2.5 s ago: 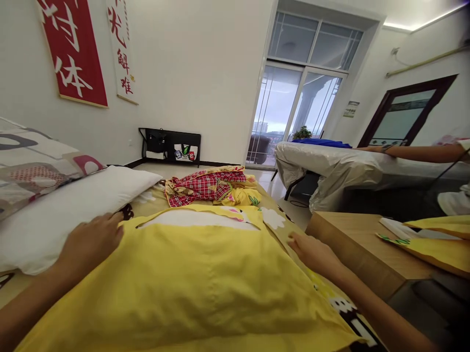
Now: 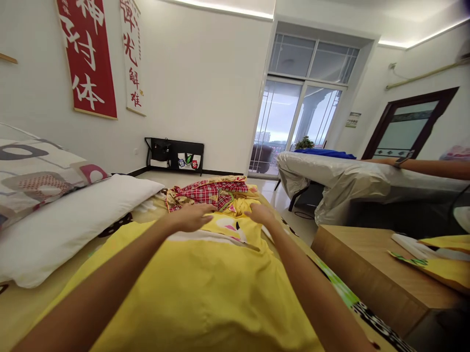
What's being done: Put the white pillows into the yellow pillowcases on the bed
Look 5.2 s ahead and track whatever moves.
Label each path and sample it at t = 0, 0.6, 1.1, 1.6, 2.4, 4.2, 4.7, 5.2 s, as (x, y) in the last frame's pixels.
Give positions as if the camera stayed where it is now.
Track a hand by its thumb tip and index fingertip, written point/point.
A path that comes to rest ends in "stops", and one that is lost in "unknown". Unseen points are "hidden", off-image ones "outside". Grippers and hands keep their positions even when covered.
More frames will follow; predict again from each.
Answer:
yellow pillowcase: (198, 284) (192, 257) (197, 254) (198, 257) (191, 262) (195, 265) stops
white pillow: (204, 237) (174, 245) (175, 246) (188, 248) (192, 242) (199, 243) (195, 242) hidden
left hand: (211, 216)/(215, 208) (218, 239)/(216, 229) (209, 225)/(213, 223) (228, 260)/(235, 262) (255, 276)/(253, 257) (261, 220)/(263, 215) (261, 227)/(262, 221) unknown
right hand: (242, 216)/(247, 212) (249, 232)/(250, 228) (234, 242)/(232, 232) (237, 252)/(232, 230) (253, 226)/(247, 224) (268, 222)/(261, 214) stops

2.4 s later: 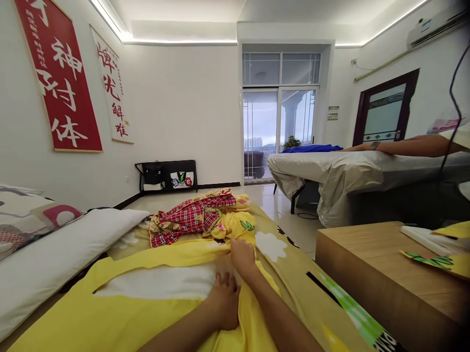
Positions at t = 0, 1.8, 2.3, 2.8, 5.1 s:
yellow pillowcase: (162, 313) (169, 315) (173, 307) (171, 313) (187, 293)
white pillow: (165, 283) (177, 281) (176, 279) hidden (193, 273)
left hand: (244, 318)/(243, 288) (248, 238)/(250, 231) (252, 245)/(253, 237) unknown
right hand: (237, 248)/(232, 246) (254, 240)/(247, 231) stops

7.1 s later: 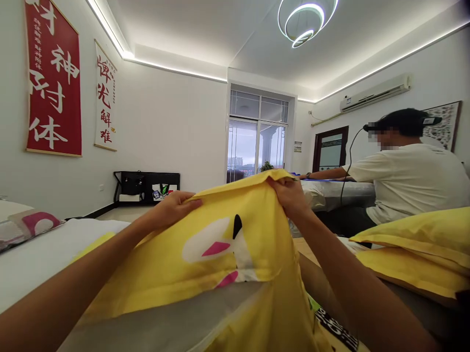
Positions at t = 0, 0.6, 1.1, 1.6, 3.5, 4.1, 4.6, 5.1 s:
yellow pillowcase: (213, 269) (201, 280) (222, 270) (227, 277) (135, 311) (134, 312) (135, 336) (130, 351)
white pillow: (184, 321) (160, 342) (168, 327) (186, 319) (139, 296) (135, 300) (142, 294) (141, 295)
left hand: (205, 201)/(199, 210) (197, 187)/(195, 192) (236, 163)/(235, 171) (250, 176)/(242, 185) unknown
right hand: (261, 177)/(265, 180) (244, 159)/(249, 165) (253, 180)/(254, 180) (246, 224)/(245, 218) (217, 228)/(219, 230) (211, 245)/(215, 243) outside/(219, 332) outside

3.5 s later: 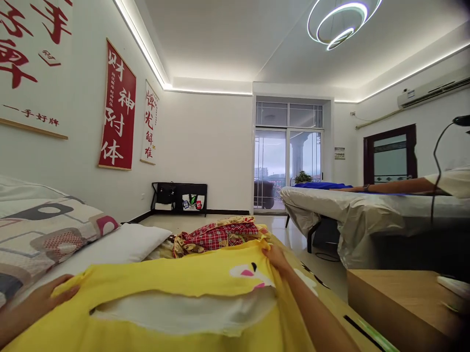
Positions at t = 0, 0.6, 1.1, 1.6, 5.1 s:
yellow pillowcase: (180, 328) (176, 328) outside outside (214, 335)
white pillow: (184, 311) (177, 314) (191, 310) (192, 312) outside
right hand: (260, 245)/(262, 248) (252, 265)/(255, 263) outside outside outside

